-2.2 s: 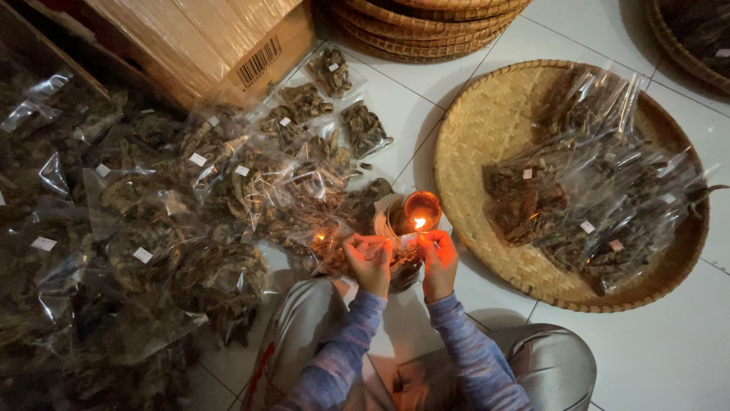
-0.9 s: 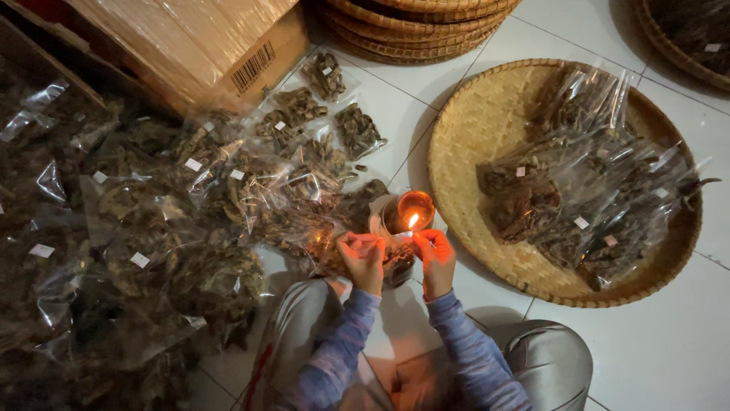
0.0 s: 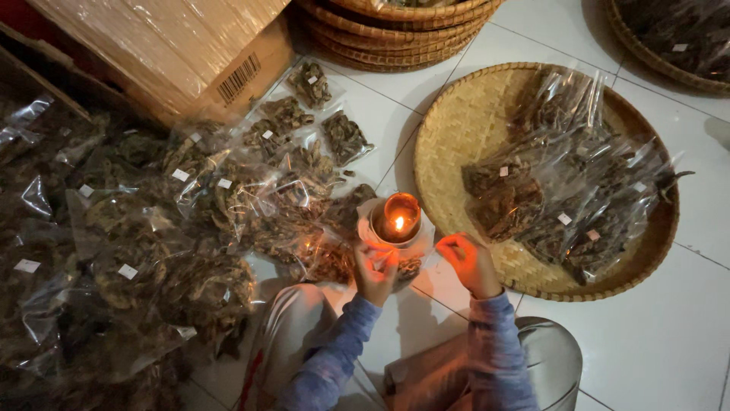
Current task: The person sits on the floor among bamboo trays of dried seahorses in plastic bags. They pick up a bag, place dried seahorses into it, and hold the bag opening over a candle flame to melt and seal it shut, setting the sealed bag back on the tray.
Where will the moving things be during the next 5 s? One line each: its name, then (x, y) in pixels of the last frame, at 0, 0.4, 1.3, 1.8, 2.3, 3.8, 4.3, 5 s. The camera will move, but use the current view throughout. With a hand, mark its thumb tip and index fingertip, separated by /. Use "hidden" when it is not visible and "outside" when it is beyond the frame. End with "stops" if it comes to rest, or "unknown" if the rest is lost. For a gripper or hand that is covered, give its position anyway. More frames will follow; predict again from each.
clear bag of dried seahorses: (404, 266) (411, 269) (413, 263) (413, 264) (416, 264) (422, 263) stops
left hand: (395, 255)/(376, 242) (395, 246)/(372, 236) stops
right hand: (443, 247)/(443, 244) (424, 245)/(421, 245) (433, 244)/(430, 242) (434, 244)/(431, 242) (439, 244)/(435, 243) (452, 249)/(448, 247) stops

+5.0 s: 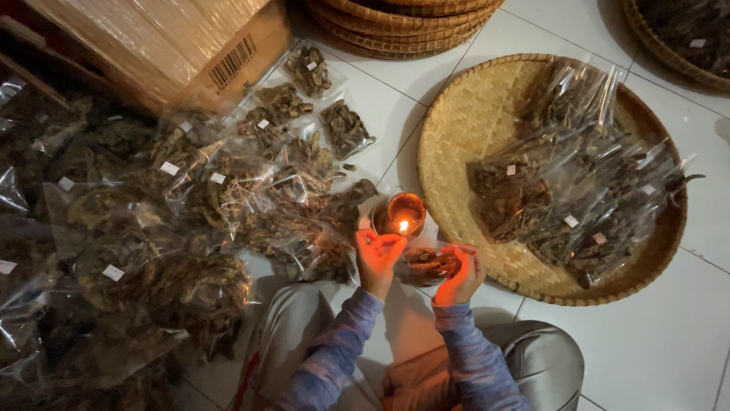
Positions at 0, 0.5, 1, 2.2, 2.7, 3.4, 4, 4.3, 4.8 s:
clear bag of dried seahorses: (428, 264) (424, 267) (416, 271) (326, 263) stops
clear bag of brown dried seahorses: (513, 208) (513, 208) (513, 208) (526, 206) (522, 207) (439, 293) (408, 289) stops
left hand: (401, 242)/(378, 237) (402, 244)/(380, 238) (408, 257)/(390, 251) (240, 349)/(224, 351) (278, 363)/(266, 354) (443, 319)/(432, 268) (416, 268)/(409, 251) (411, 268)/(411, 253) (406, 265)/(406, 259)
right hand: (461, 251)/(457, 250) (455, 246)/(455, 243) (419, 257)/(421, 255) (511, 205)/(545, 205) (501, 209)/(512, 205) (441, 305)/(439, 270) (410, 273)/(409, 252) (412, 262)/(408, 251) (424, 260)/(406, 260)

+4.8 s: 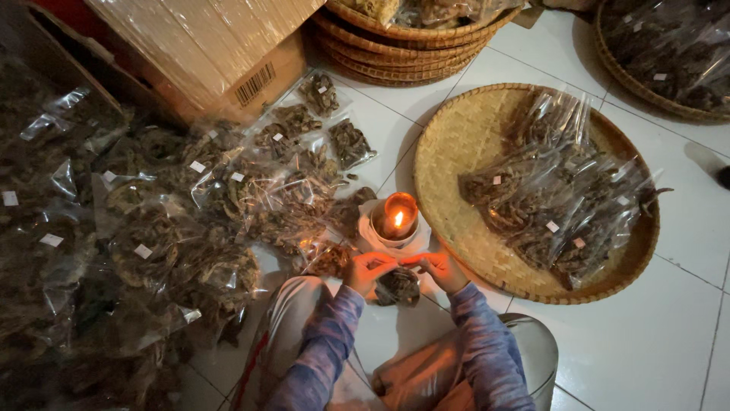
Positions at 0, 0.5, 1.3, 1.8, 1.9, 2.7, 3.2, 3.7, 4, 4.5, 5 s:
clear bag of brown dried seahorses: (397, 284) (398, 285) (398, 278) (400, 277) (403, 278) (394, 285) (395, 279) (395, 275) (394, 273) (392, 271) (389, 265)
left hand: (398, 261)/(398, 256) (405, 276)/(403, 253) (381, 256)/(386, 251) (379, 259)/(384, 251) (390, 261)/(384, 244) (395, 245)/(377, 230) (396, 234)/(374, 225) (393, 235)/(371, 228) (393, 237)/(371, 229) (389, 237)/(368, 231) (386, 236)/(364, 232)
right hand: (414, 255)/(398, 257) (419, 246)/(400, 260) (422, 250)/(410, 247) (425, 254)/(413, 249) (424, 253)/(413, 249) (402, 251)/(399, 248) (402, 237)/(401, 237) stops

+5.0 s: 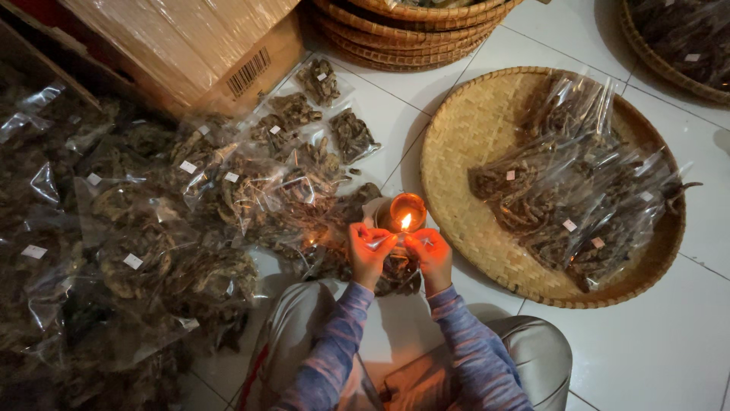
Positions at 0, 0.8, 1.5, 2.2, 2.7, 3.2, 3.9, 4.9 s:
left hand: (394, 236)/(370, 230) (389, 238)/(366, 235) (385, 239)/(363, 236) (380, 239)/(358, 236) (375, 241)/(354, 237) (369, 241)/(353, 238) (366, 243)/(352, 241) (400, 245)/(379, 236)
right hand: (411, 238)/(413, 240) (411, 238)/(410, 238) (410, 239)/(408, 238) (409, 239)/(408, 238) (408, 239)/(405, 238) (407, 239)/(406, 239) (406, 240)/(405, 240) (433, 246)/(431, 244)

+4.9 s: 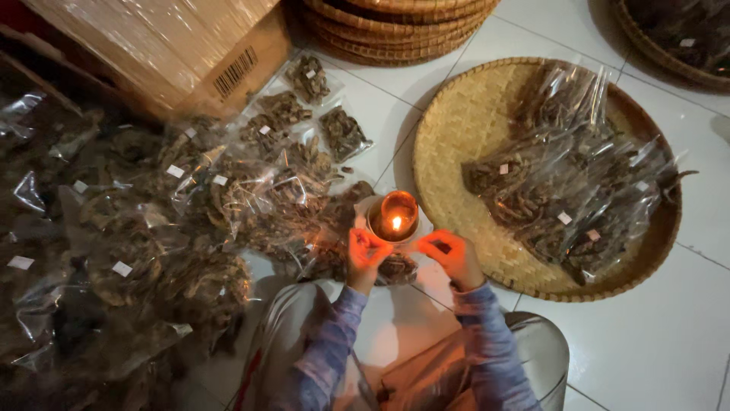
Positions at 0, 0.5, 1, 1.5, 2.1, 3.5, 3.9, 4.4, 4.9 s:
clear bag of brown dried seahorses: (394, 267) (412, 261) (408, 265) (408, 267) (407, 264) (415, 261) (420, 260) (423, 259) (425, 259)
left hand: (391, 246)/(371, 237) (399, 246)/(388, 235) (396, 245)/(381, 235) (393, 240)/(370, 232) stops
right hand: (425, 246)/(423, 243) (428, 239)/(424, 242) (429, 238)/(425, 238) (428, 238)/(424, 236) (428, 237)/(423, 235) (439, 237)/(434, 236) (443, 236)/(438, 235) (448, 237)/(443, 238) (454, 237)/(449, 239)

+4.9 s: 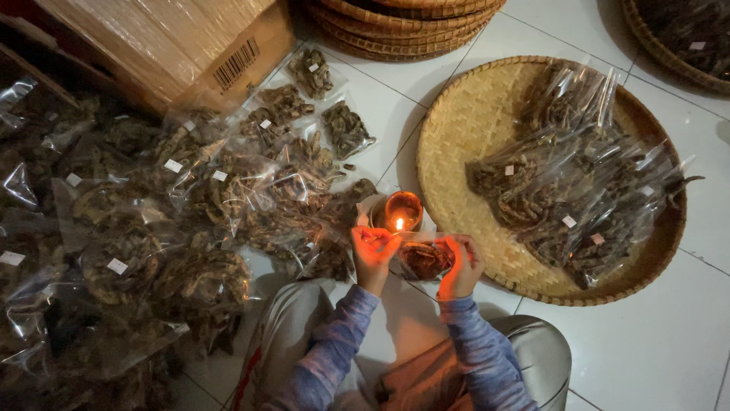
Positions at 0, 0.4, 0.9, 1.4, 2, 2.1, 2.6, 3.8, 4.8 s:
clear bag of brown dried seahorses: (425, 259) (427, 259) (426, 260) (427, 260) (429, 260) (429, 260) (412, 269) (287, 208) (287, 208)
clear bag of dried seahorses: (527, 207) (527, 207) (527, 207) (527, 207) (527, 207) (527, 207) (527, 207) (531, 213) (527, 303)
left hand: (396, 240)/(373, 236) (395, 240)/(374, 237) (397, 240)/(374, 237) (397, 239)/(373, 237) (397, 239)/(377, 236) (397, 239)/(376, 236) (405, 257)/(387, 251) (165, 342)/(155, 340) (455, 346)/(433, 292)
right hand: (455, 239)/(450, 241) (459, 241)/(456, 241) (463, 242)/(459, 242) (466, 244)/(462, 242) (467, 245)/(461, 245) (468, 244)/(461, 244) (424, 258)/(431, 244) (539, 216)/(601, 228) (486, 291)/(538, 284)

